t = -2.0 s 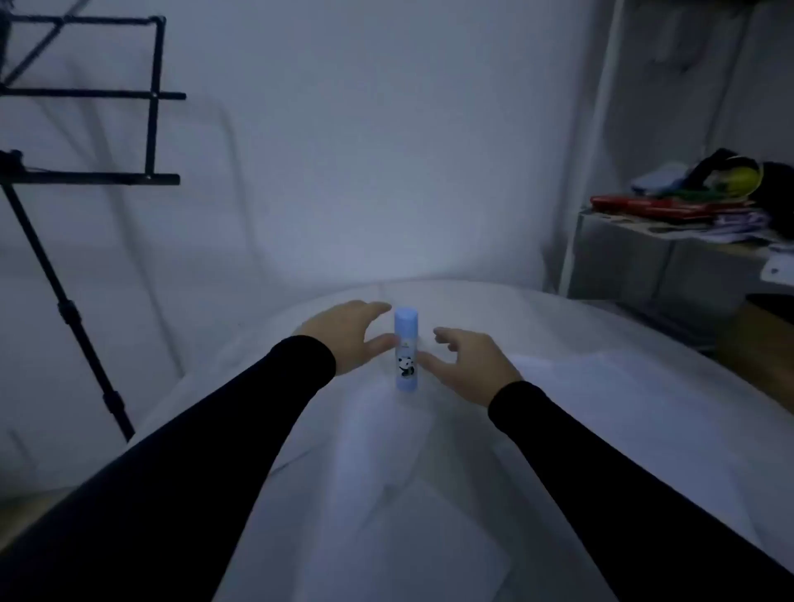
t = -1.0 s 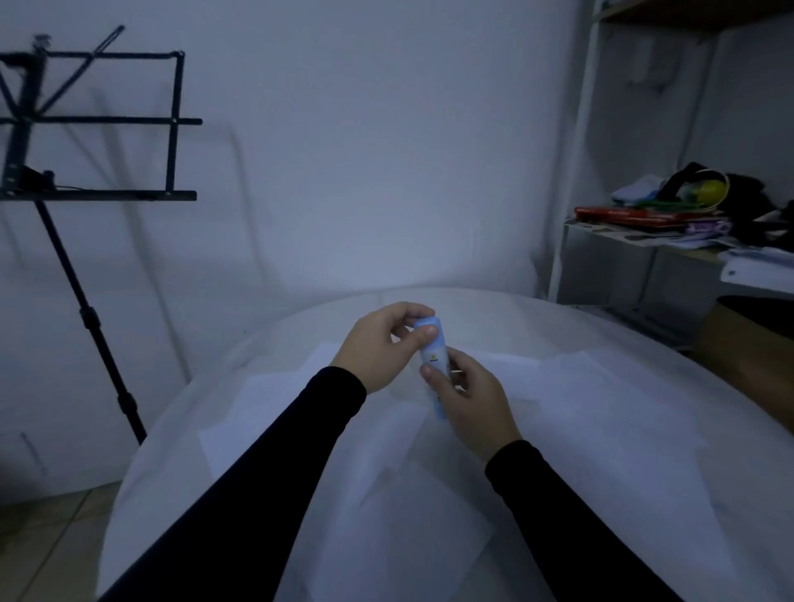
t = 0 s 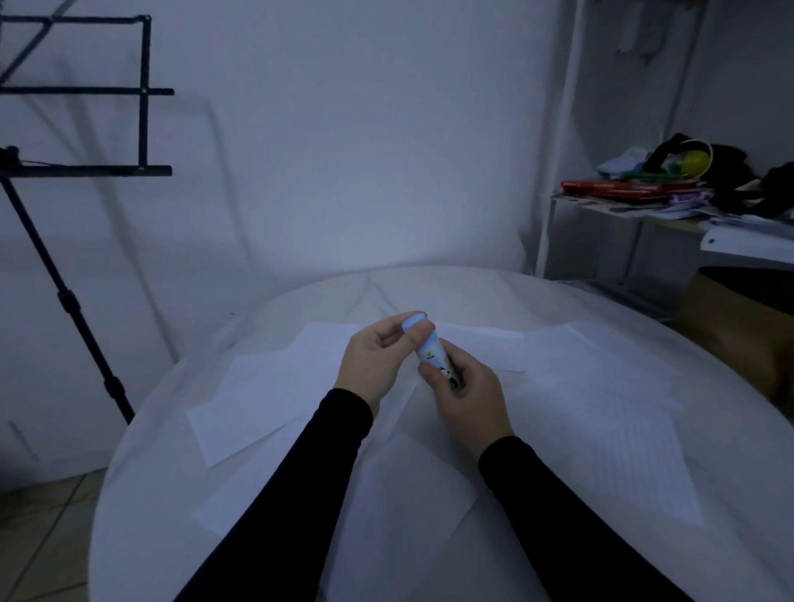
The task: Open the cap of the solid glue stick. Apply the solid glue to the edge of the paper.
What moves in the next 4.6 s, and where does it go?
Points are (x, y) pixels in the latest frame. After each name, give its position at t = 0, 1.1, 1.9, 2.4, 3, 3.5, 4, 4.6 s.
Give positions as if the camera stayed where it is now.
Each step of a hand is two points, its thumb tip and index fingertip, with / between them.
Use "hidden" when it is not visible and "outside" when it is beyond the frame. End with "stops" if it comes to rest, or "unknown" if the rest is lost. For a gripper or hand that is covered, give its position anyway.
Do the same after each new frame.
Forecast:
glue stick with panda label: (439, 360) (458, 359) (455, 346) (455, 342) (452, 339) (444, 334) stops
blue glue stick cap: (416, 326) (375, 306) (394, 326) (396, 337) stops
left hand: (424, 325)/(429, 320) (382, 303)/(390, 306) (409, 328)/(392, 325) (413, 340)/(388, 328) (454, 380)/(454, 390) (430, 364)/(435, 371) (440, 377)/(438, 375) (435, 375)/(440, 381)
right hand: (421, 366)/(419, 347) (439, 365)/(438, 352) (444, 338)/(443, 335) (445, 334)/(444, 333) (446, 326)/(437, 323) (450, 327)/(437, 325) (447, 326)/(439, 328) (436, 331)/(431, 330)

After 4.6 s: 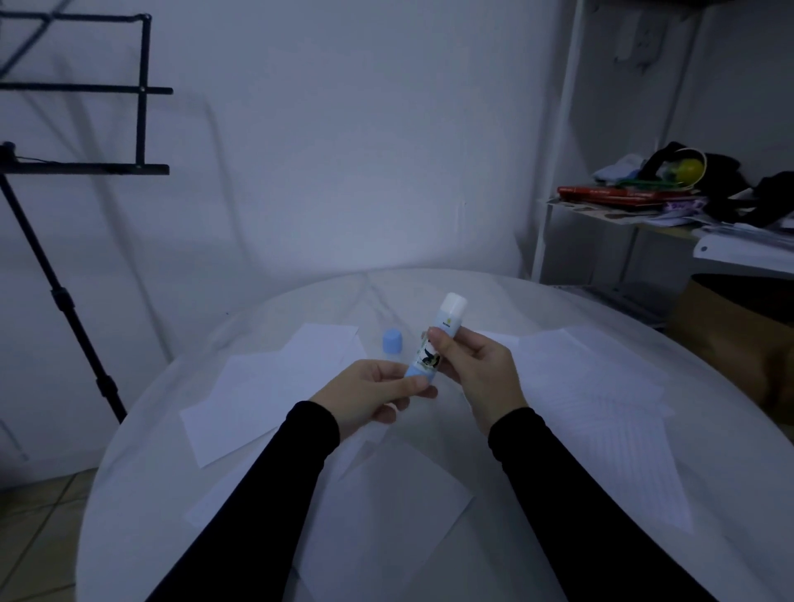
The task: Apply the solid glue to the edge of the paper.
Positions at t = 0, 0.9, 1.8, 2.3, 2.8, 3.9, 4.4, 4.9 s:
glue stick with panda label: (437, 339) (446, 334) (441, 334) (441, 337) (444, 335) (380, 319) (380, 319) (396, 356)
plain white paper sheet: (382, 516) (382, 516) (382, 516) (382, 516) (382, 516) (388, 504) (428, 467) (427, 468)
left hand: (429, 379)/(434, 384) (416, 366)/(430, 377) (429, 367)/(426, 364) (416, 362)/(429, 377) (409, 349)/(428, 374) (367, 327)/(370, 333) (368, 325)/(366, 324) (394, 336)/(394, 339)
right hand: (430, 335)/(426, 333) (448, 327)/(437, 327) (439, 328)/(432, 327) (440, 330)/(430, 329) (445, 326)/(435, 327) (403, 487)/(392, 441) (421, 478)/(423, 424) (442, 468)/(447, 430)

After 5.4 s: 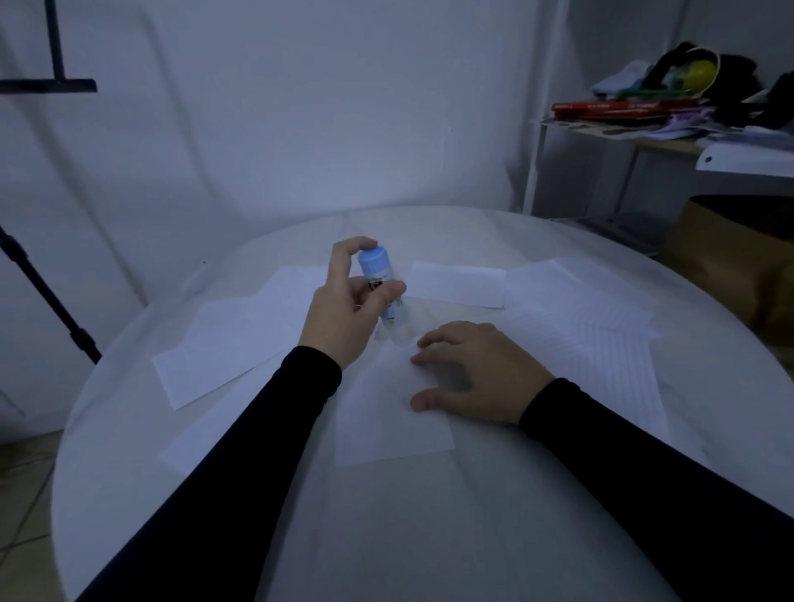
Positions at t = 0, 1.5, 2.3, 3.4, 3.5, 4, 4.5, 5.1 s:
glue stick with panda label: (386, 293) (373, 308) (360, 296) (367, 355) (368, 347) (376, 316) (371, 297) (433, 359)
plain white paper sheet: (392, 407) (397, 399) (416, 386) (414, 386) (414, 386) (418, 386) (415, 387) (402, 398)
left hand: (401, 279)/(381, 250) (377, 313)/(383, 263) (369, 309)/(362, 236) (377, 384)/(386, 342) (379, 375)/(385, 335) (390, 326)/(390, 291) (387, 302)/(379, 275) (444, 386)/(448, 343)
right hand: (411, 399)/(410, 362) (418, 411)/(423, 370) (424, 392)/(430, 343) (406, 419)/(404, 372) (406, 418)/(404, 371) (405, 419)/(403, 371) (408, 421)/(402, 373) (438, 391)/(427, 378)

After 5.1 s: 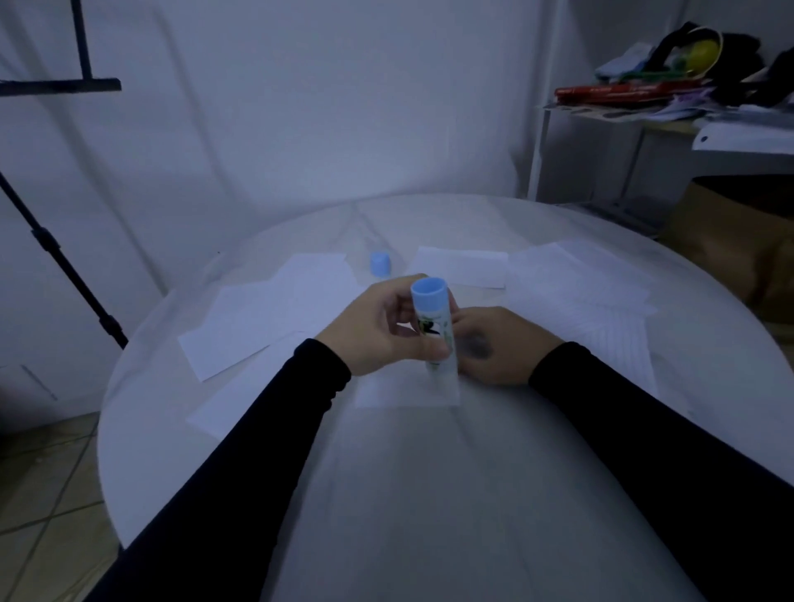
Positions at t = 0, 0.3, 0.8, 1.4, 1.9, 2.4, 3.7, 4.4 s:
glue stick with panda label: (434, 329) (444, 349) (400, 342) (365, 339) (360, 285) (365, 285) (438, 292) (404, 303)
plain white paper sheet: (407, 370) (407, 382) (414, 362) (404, 357) (416, 368) (403, 373) (411, 379) (407, 386)
left hand: (445, 354)/(449, 315) (451, 366)/(455, 330) (410, 360)/(421, 327) (371, 360)/(381, 330) (381, 298)/(374, 269) (382, 292)/(373, 265) (450, 297)/(446, 260) (418, 316)/(428, 273)
right hand: (441, 361)/(430, 352) (445, 359)/(430, 349) (438, 361)/(431, 343) (435, 362)/(430, 344) (418, 367)/(414, 345) (434, 382)/(432, 349) (450, 360)/(446, 347) (444, 368)/(450, 347)

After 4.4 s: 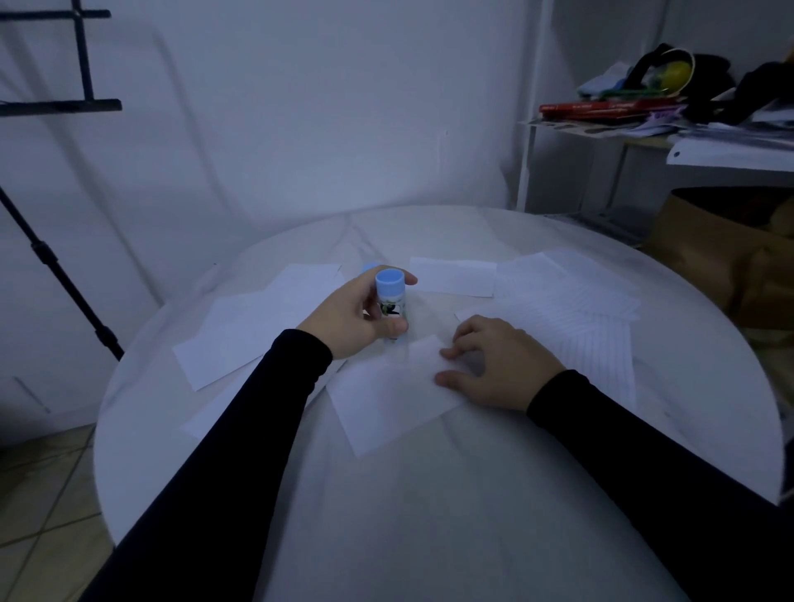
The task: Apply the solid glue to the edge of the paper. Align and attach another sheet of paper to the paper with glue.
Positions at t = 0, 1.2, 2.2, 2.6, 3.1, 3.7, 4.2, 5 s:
glue stick with panda label: (393, 312) (320, 349) (381, 251) (395, 257) (401, 274) stops
plain white paper sheet: (397, 392) (385, 412) (426, 379) stops
lined white paper sheet: (527, 325) (527, 325) (527, 325) (527, 325) (527, 325) (527, 325) (505, 330) (430, 327)
left hand: (408, 324)/(416, 283) (343, 350)/(351, 314) (388, 258)/(388, 259) (399, 277)/(393, 256) (408, 292)/(393, 273) (397, 294)/(370, 267) (411, 379)/(405, 339) (382, 309)/(374, 326)
right hand: (433, 375)/(440, 354) (435, 374)/(440, 356) (453, 368)/(460, 348) (454, 364)/(458, 344) (448, 360)/(456, 339) (462, 336)/(469, 321) (496, 332)/(504, 314) (447, 315)/(470, 283)

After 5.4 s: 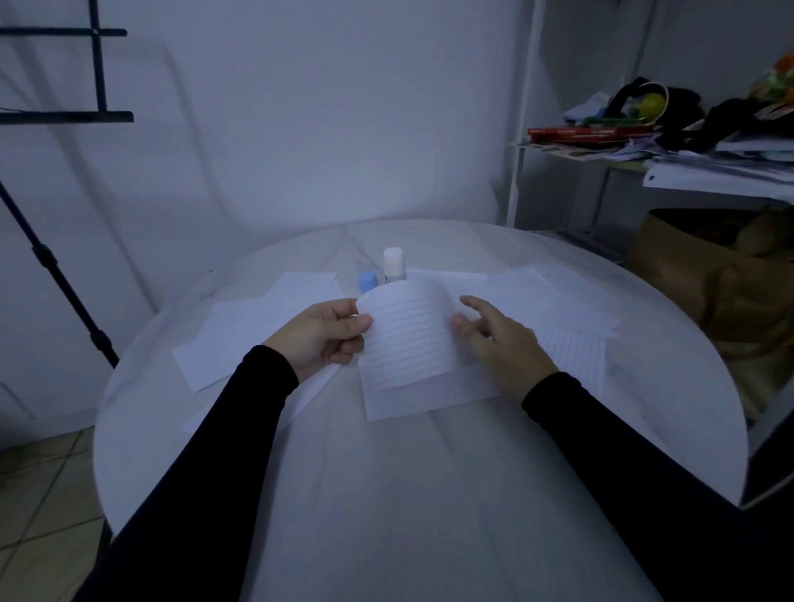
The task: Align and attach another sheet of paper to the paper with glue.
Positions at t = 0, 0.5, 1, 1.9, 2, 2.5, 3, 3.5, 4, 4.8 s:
lined white paper sheet: (416, 333) (423, 348) (428, 373) (426, 368) (426, 369) (409, 384) (423, 372) (420, 372) (420, 371) (395, 372)
left hand: (370, 324)/(380, 323) (368, 339)/(368, 325) (379, 359)/(370, 345) (378, 355)/(369, 342) (378, 357)/(370, 342) (413, 362)/(413, 339) (390, 383)/(388, 347) (387, 400)/(388, 353) (375, 391)/(382, 359) (399, 291)/(388, 283)
right hand: (454, 312)/(460, 296) (470, 324)/(476, 328) (475, 340)/(491, 357) (476, 328)/(488, 348) (475, 328)/(486, 346) (422, 367)/(409, 347) (444, 363)/(441, 337) (453, 381)/(432, 350) (468, 370)/(438, 344) (396, 381)/(403, 353)

